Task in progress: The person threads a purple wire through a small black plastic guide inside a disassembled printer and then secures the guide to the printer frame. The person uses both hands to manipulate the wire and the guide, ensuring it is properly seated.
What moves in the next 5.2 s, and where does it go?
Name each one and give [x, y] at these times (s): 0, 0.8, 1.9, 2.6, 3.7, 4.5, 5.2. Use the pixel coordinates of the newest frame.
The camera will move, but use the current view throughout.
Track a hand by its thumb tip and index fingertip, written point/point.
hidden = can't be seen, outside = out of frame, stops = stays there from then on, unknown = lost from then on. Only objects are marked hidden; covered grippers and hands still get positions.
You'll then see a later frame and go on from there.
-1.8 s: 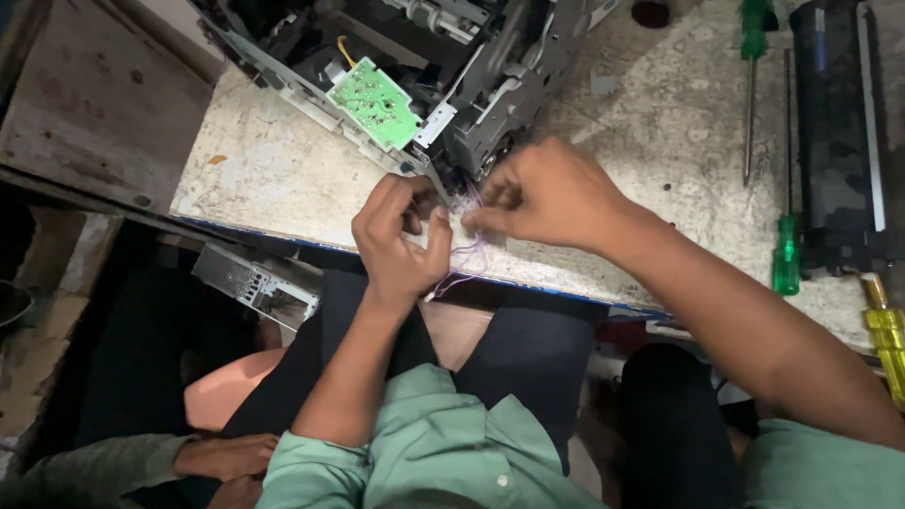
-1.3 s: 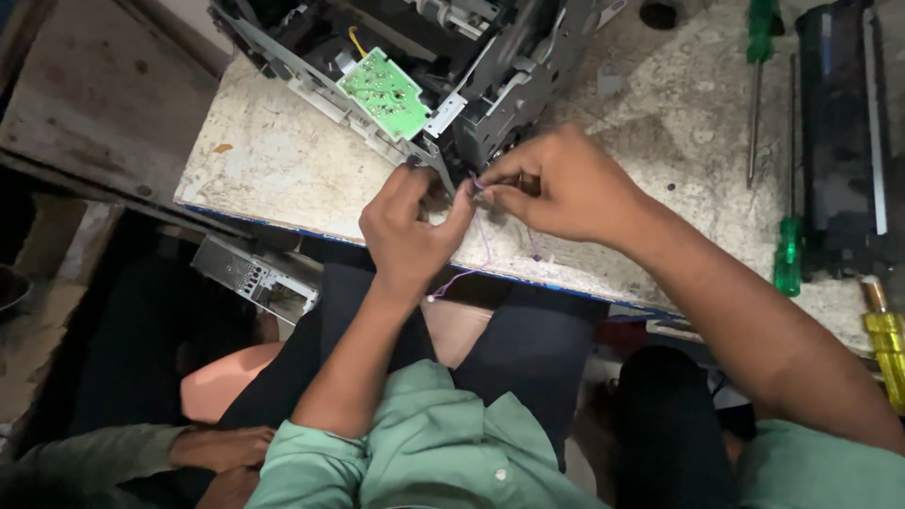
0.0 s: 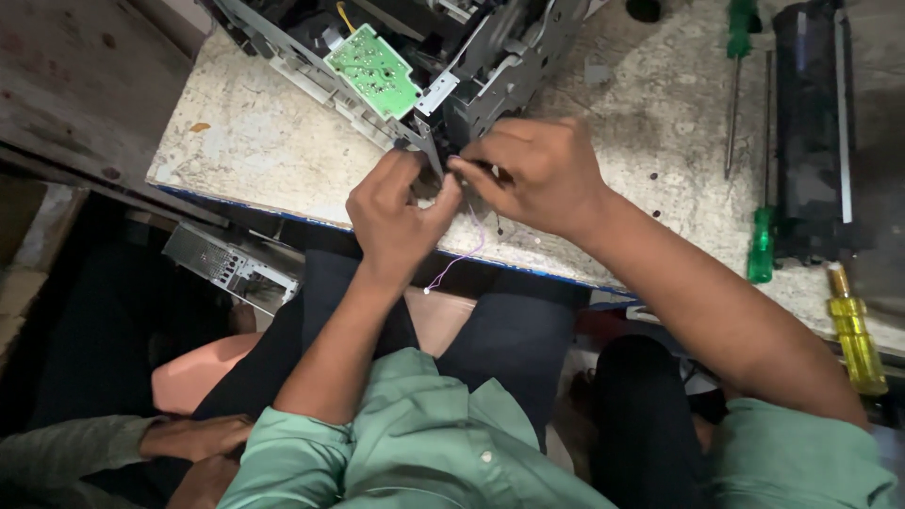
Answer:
thin purple wire with white connectors: [475, 223] [466, 215] [463, 192] [457, 203] [460, 223] stops
right hand: [457, 166]/[474, 160] [458, 160]/[472, 160] [491, 178]/[469, 163] [473, 182]/[452, 163] [453, 157]/[467, 156] [470, 157]/[455, 151] [473, 175]/[459, 166]

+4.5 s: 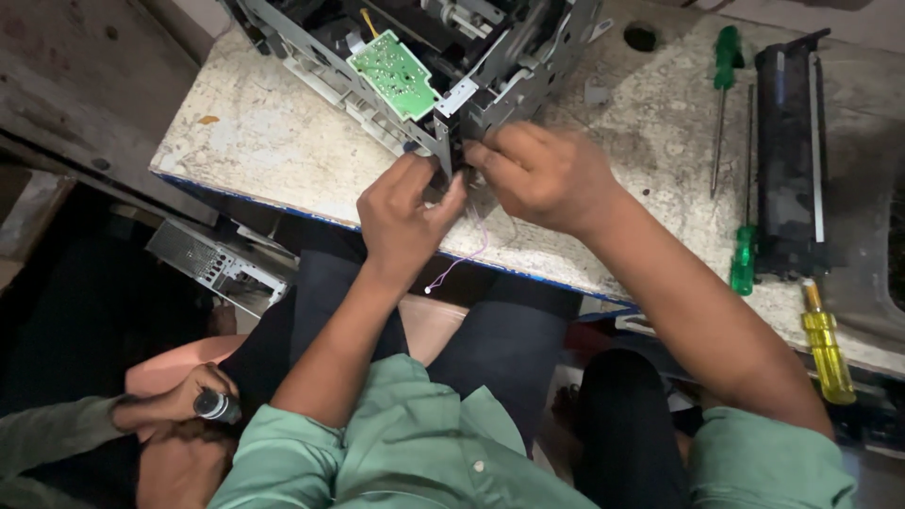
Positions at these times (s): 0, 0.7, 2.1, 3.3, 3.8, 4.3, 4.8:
right hand: [489, 157]/[476, 150] [491, 173]/[480, 163] [470, 159]/[483, 155] [480, 164]/[485, 160] [475, 168]/[494, 169] [464, 162]/[477, 158] [471, 157]/[473, 161]

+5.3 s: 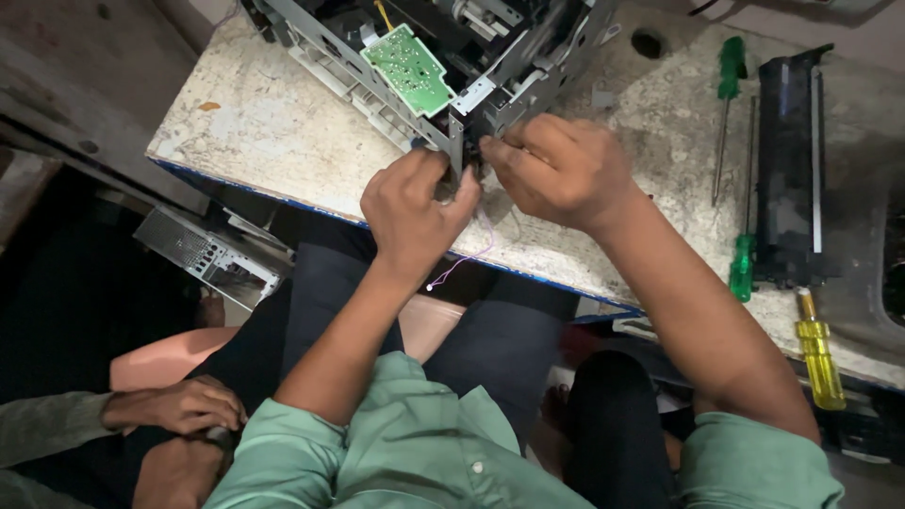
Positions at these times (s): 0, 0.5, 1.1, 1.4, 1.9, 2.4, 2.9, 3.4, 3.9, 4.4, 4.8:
right hand: [494, 147]/[494, 149] [484, 155]/[508, 165] [496, 198]/[510, 188] [495, 187]/[500, 182] [499, 177]/[506, 174] [500, 183]/[499, 176] [492, 169]/[503, 176] [486, 166]/[502, 168] [487, 158]/[519, 178] [500, 167]/[507, 155] [493, 175]/[498, 168]

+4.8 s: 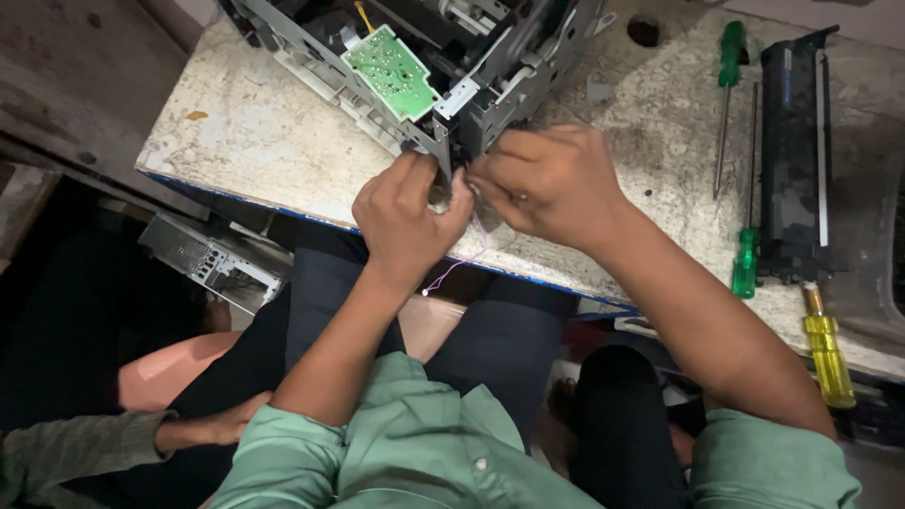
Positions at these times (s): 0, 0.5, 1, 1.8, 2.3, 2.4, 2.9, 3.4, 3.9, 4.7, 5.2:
thin purple wire with white connectors: [477, 221] [478, 219] [479, 220] [474, 211] [474, 206] [473, 205] [476, 224] [473, 229] [478, 230] [478, 192] [480, 192]
right hand: [477, 182]/[482, 175] [502, 186]/[475, 175] [483, 185]/[469, 173] [480, 172]/[465, 168] [477, 173]/[462, 169] [477, 169]/[462, 164] [474, 168]/[466, 162] [472, 159]/[501, 178] [471, 162]/[498, 179] [472, 168]/[465, 165] [480, 162]/[474, 156]

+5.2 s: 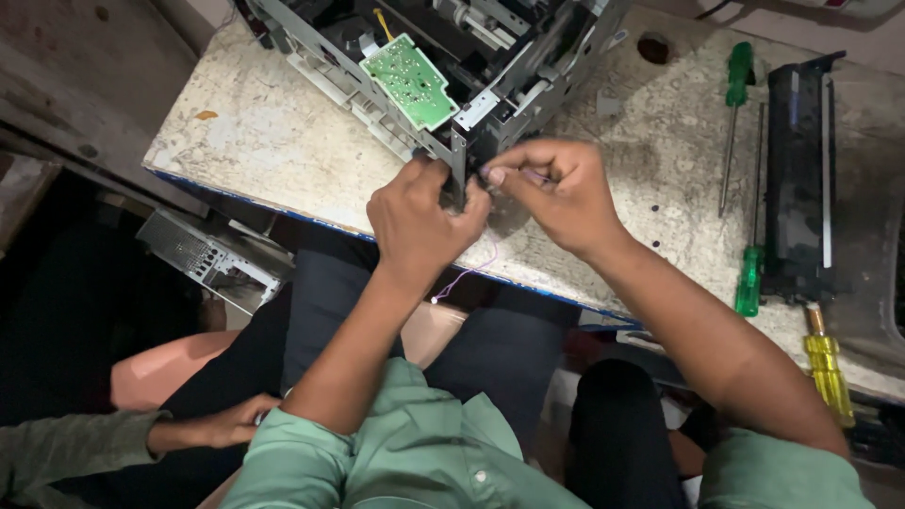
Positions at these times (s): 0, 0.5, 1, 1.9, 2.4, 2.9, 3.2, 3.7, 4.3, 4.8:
thin purple wire with white connectors: [495, 205] [473, 202] [489, 208] [521, 217] [504, 213] [543, 183] [516, 199] [491, 194] [479, 222] [490, 222]
left hand: [475, 183]/[454, 171] [471, 185]/[451, 180] [471, 172]/[452, 172] [516, 187]/[525, 172] [508, 185]/[527, 168] [528, 179]/[540, 151] [512, 181]/[517, 162] [510, 167]/[510, 158] [481, 204]/[477, 197] [482, 211]/[494, 209]
right hand: [496, 175]/[490, 169] [488, 210]/[482, 193] [496, 181]/[485, 168] [523, 182]/[558, 172] [518, 183]/[553, 180] [508, 191]/[538, 172] [508, 177]/[536, 175] [502, 182]/[524, 191] [507, 181]/[534, 186] [505, 169]/[548, 186]

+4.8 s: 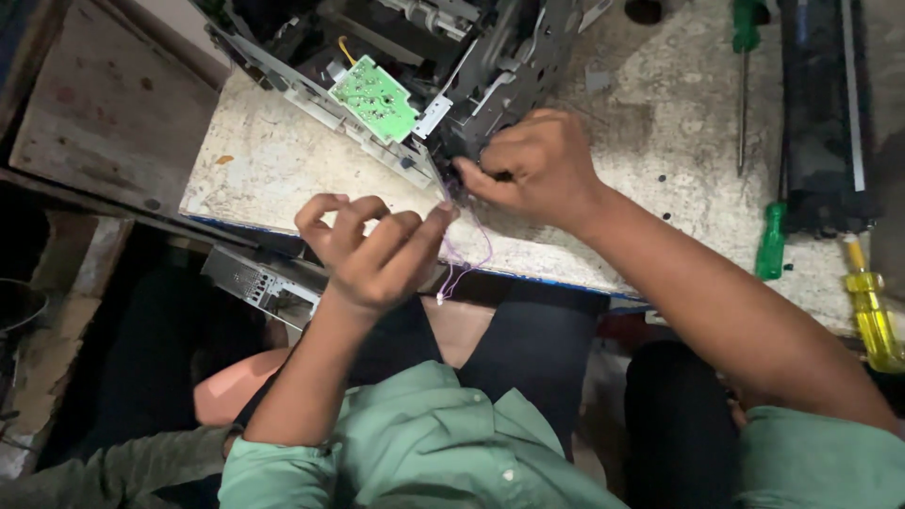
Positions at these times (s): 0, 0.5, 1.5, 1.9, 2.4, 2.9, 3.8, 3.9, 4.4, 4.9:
thin purple wire with white connectors: [450, 223] [456, 220] [476, 217] [454, 219] [440, 221] [420, 216] [417, 207] [411, 214] [449, 174] [457, 169]
left hand: [435, 215]/[441, 211] [443, 218]/[447, 219] [472, 238]/[482, 219] [461, 221]/[456, 216] [451, 213]/[439, 208] [427, 207]/[415, 208] [431, 201]/[419, 195] [435, 194]/[420, 186] [443, 176]/[441, 154] [441, 163]/[442, 148]
right hand: [463, 169]/[509, 178] [471, 184]/[509, 187] [469, 175]/[501, 174] [465, 177]/[497, 171] [462, 175]/[494, 172] [462, 177]/[475, 171] [469, 182]/[481, 172] [460, 177]/[496, 156] [457, 176]/[499, 136] [471, 178]/[495, 162]

